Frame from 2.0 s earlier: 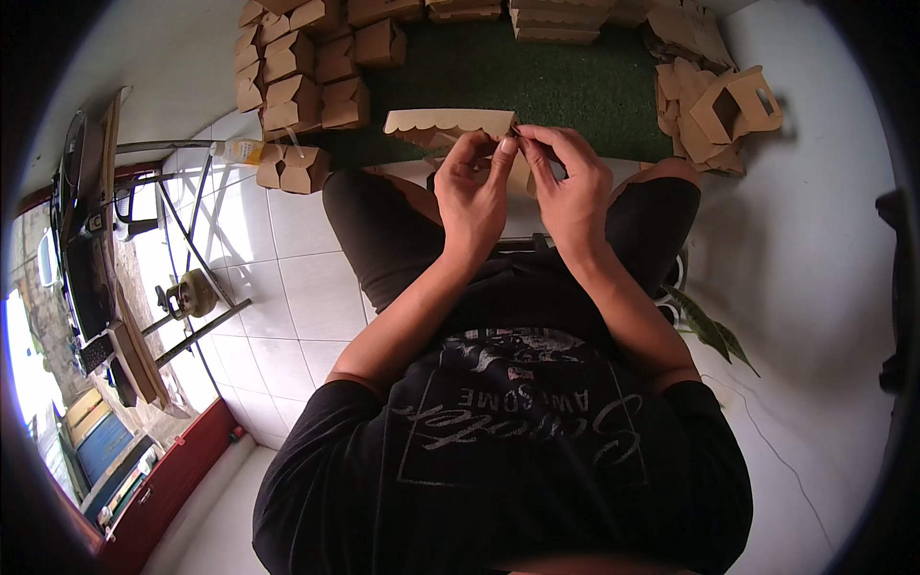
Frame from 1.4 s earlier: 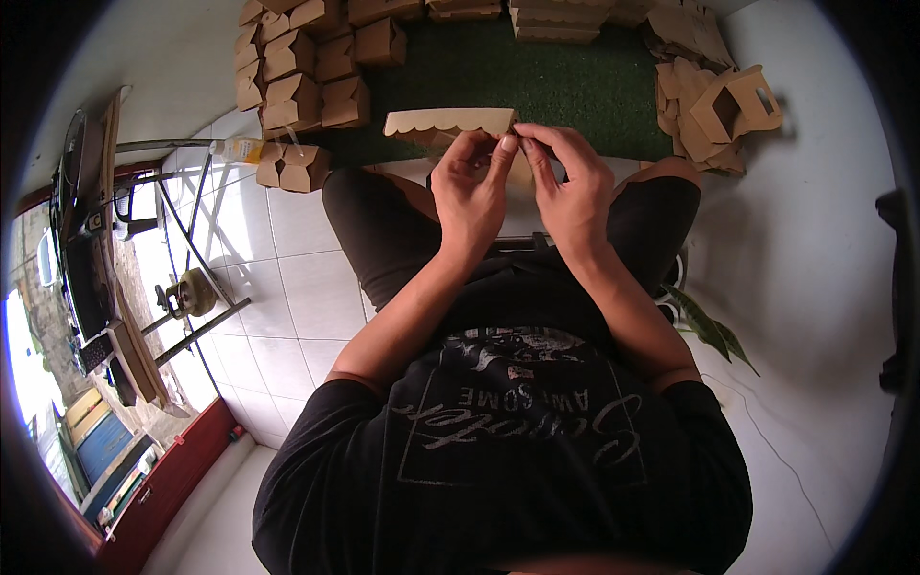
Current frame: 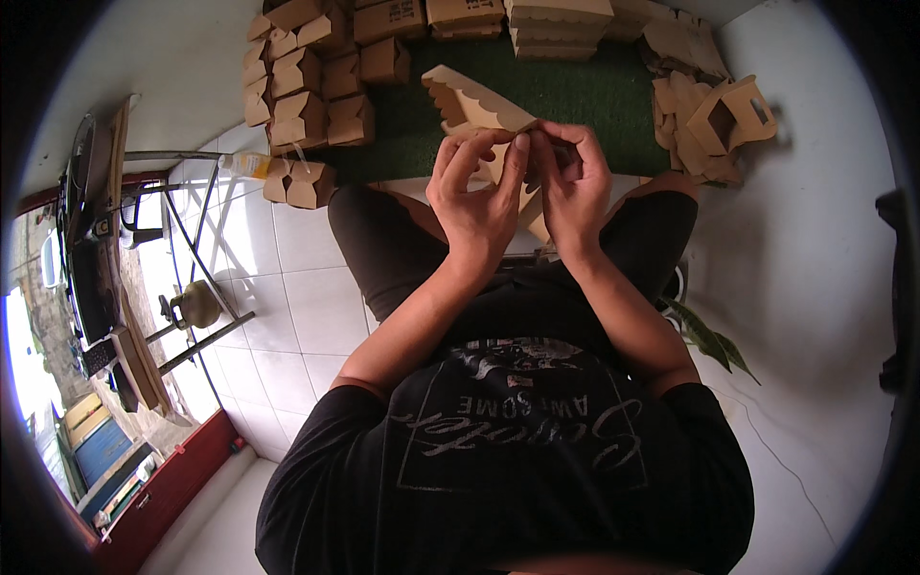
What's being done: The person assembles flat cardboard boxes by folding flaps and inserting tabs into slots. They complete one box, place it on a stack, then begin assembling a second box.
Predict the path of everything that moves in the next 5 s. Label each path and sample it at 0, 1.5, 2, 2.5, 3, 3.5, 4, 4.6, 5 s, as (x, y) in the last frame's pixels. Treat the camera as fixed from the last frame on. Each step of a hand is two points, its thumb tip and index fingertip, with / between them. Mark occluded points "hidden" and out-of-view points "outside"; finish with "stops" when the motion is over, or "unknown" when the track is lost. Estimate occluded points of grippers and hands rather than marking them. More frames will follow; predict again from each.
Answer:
brown cardboard box with scalloped lid: (492, 132) (515, 138) (516, 143) (521, 139) (518, 136) (540, 120) (527, 117) (551, 130) (532, 139)
left hand: (521, 144)/(508, 138) (515, 169)/(477, 148) (518, 182)/(463, 164) (508, 174)/(459, 159) (516, 162)/(458, 144) (558, 150)/(511, 107) (595, 179)/(585, 106) (419, 144)/(394, 138) (441, 138)/(409, 111)
right hand: (532, 142)/(538, 129) (532, 170)/(538, 160) (529, 176)/(531, 161) (527, 172)/(524, 149) (516, 185)/(536, 117) (521, 184)/(556, 125) (556, 161)/(585, 136) (614, 138)/(623, 132) (609, 143)/(611, 121)

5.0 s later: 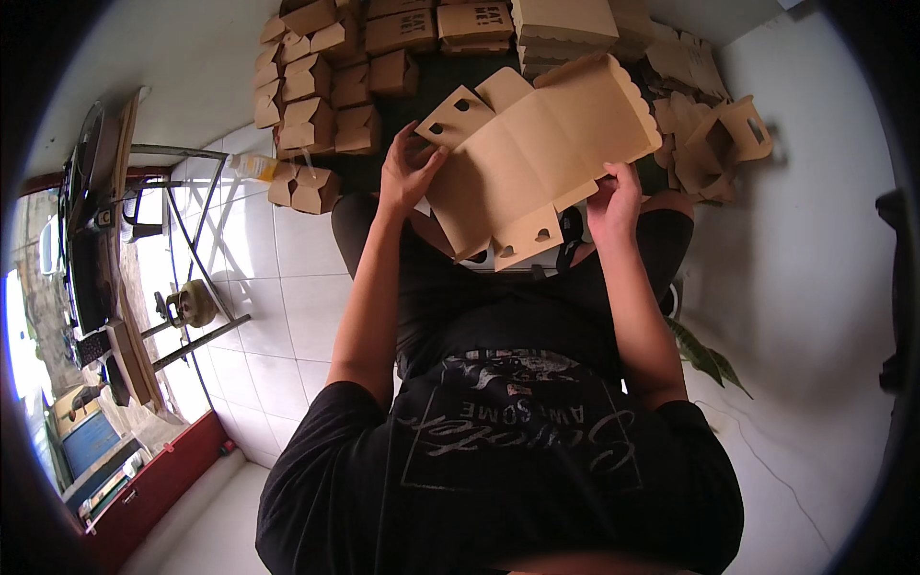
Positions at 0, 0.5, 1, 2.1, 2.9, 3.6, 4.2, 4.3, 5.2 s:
brown cardboard box with scalloped lid: (535, 155) (526, 149) (521, 147) (529, 137) (515, 128) (511, 133) (527, 141) (530, 141) (548, 169)
left hand: (446, 151)/(416, 123) (464, 151)/(454, 133) (465, 146)/(449, 125) (469, 142)/(473, 119) (473, 166)/(465, 139) (458, 144)/(455, 130) (484, 161)/(472, 145) (487, 158)/(472, 143) (499, 177)/(475, 157)
right hand: (609, 161)/(611, 140) (580, 133)/(579, 122) (567, 137)/(573, 119) (474, 125)/(468, 136) (495, 123)/(494, 121) (498, 120)/(499, 118) (521, 135)/(520, 136) (520, 140)/(521, 140) (513, 173)/(521, 166)

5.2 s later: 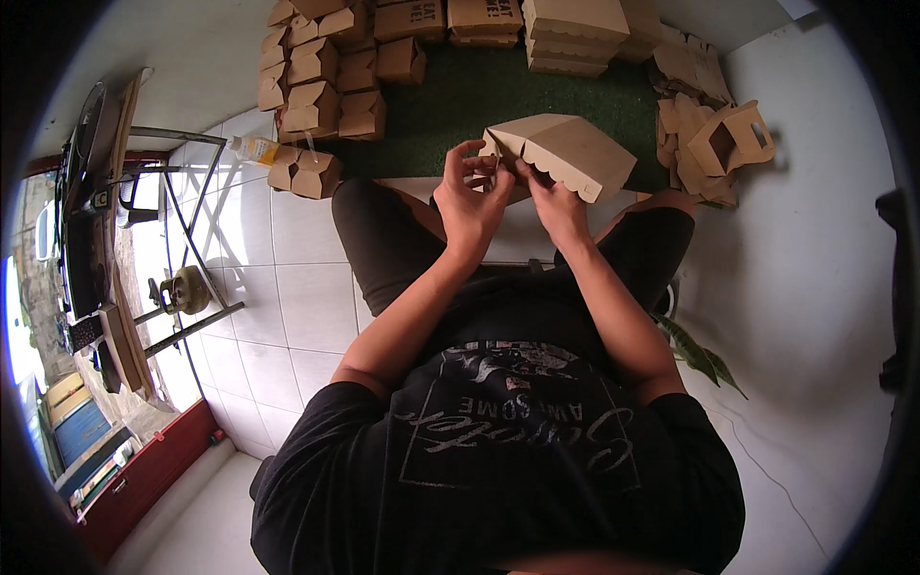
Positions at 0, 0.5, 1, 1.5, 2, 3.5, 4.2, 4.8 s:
brown cardboard box with scalloped lid: (553, 161) (557, 173) (560, 181) (559, 181) (558, 176) (548, 168) (554, 171) (560, 160)
left hand: (505, 167)/(481, 146) (498, 164)/(471, 145) (503, 162)/(483, 150) (503, 163)/(496, 159) (507, 164)/(499, 161) (508, 177)/(503, 145) stops
right hand: (519, 164)/(526, 158) (519, 170)/(523, 160) (534, 181)/(538, 163) (531, 181)/(535, 167) (532, 182)/(535, 166) (522, 180)/(527, 168) stops

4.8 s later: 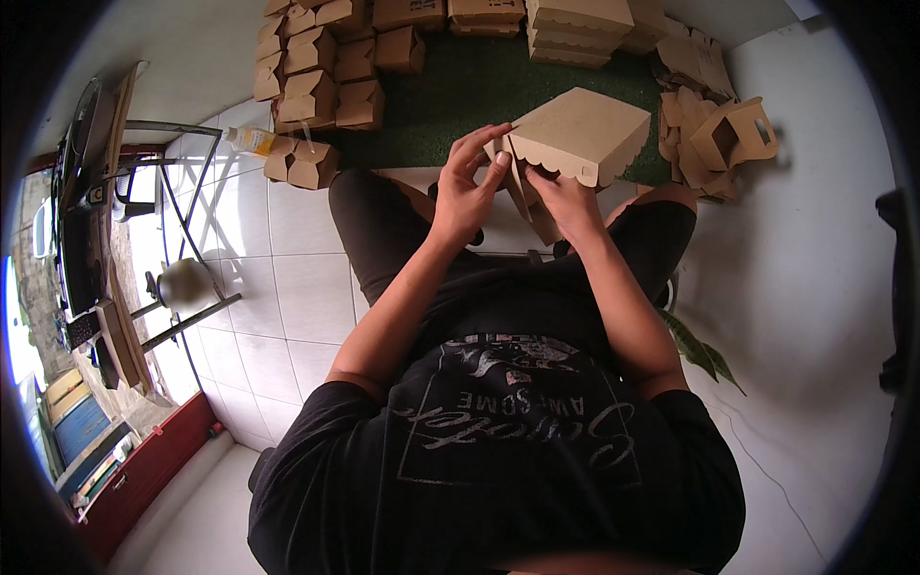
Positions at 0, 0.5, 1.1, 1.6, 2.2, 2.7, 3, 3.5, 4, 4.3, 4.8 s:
brown cardboard box with scalloped lid: (563, 151) (554, 132) (546, 114) (536, 116) (529, 110) (531, 110) (534, 120) (527, 130) (539, 133) (546, 134) (533, 129)
left hand: (506, 156)/(506, 129) (509, 154)/(492, 131) (504, 163)/(488, 154) (503, 166)/(488, 161) (508, 174)/(490, 172) (511, 175)/(490, 168) (528, 185)/(472, 132) (532, 192)/(481, 142) (520, 173)/(474, 140) (518, 169)/(478, 137) (500, 166)/(470, 135)
right hand: (523, 166)/(522, 150) (522, 158)/(515, 147) (516, 160)/(519, 142) (520, 157)/(528, 153) (528, 159)/(530, 152) (531, 159)/(537, 153) (522, 172)/(535, 162) (519, 171)/(532, 147) (529, 169)/(520, 151) (525, 193)/(511, 155) (567, 226)/(567, 190)

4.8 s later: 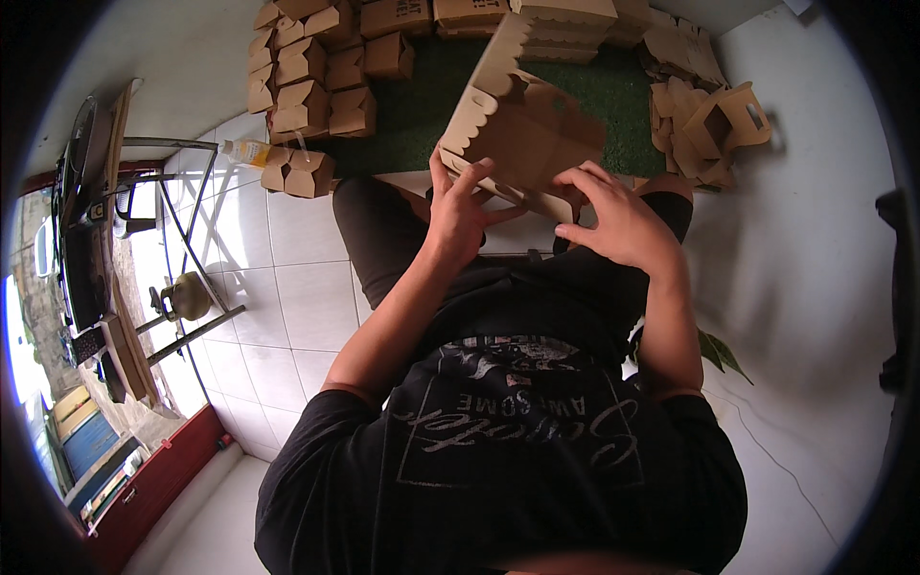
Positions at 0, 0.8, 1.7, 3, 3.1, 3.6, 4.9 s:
brown cardboard box with scalloped lid: (520, 126) (523, 108) (518, 135) stops
left hand: (489, 165)/(459, 136) (514, 161)/(458, 116) (498, 169)/(492, 175) (496, 173)/(501, 184) (498, 174)/(502, 186) (504, 179)/(506, 187) (507, 189)/(511, 192)
right hand: (559, 222)/(558, 186) (538, 173)/(537, 165) (514, 170)/(512, 168) (513, 179)/(512, 177) (515, 178)/(513, 176) (514, 171)/(516, 179) (522, 173)/(522, 174)

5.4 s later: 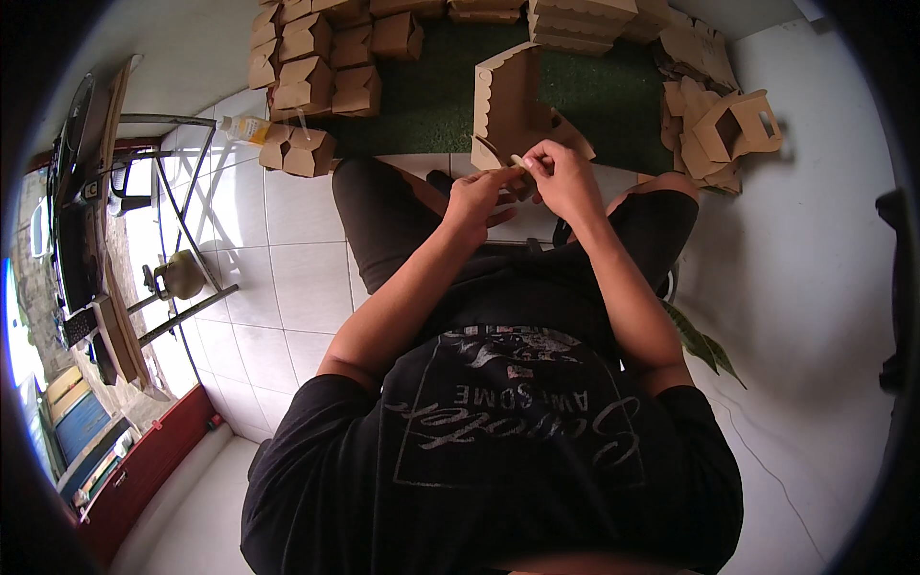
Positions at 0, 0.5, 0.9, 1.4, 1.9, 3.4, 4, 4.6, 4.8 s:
brown cardboard box with scalloped lid: (522, 118) (525, 119) (517, 119) (526, 121) (530, 124) (530, 124) (531, 126) (539, 139) (541, 146)

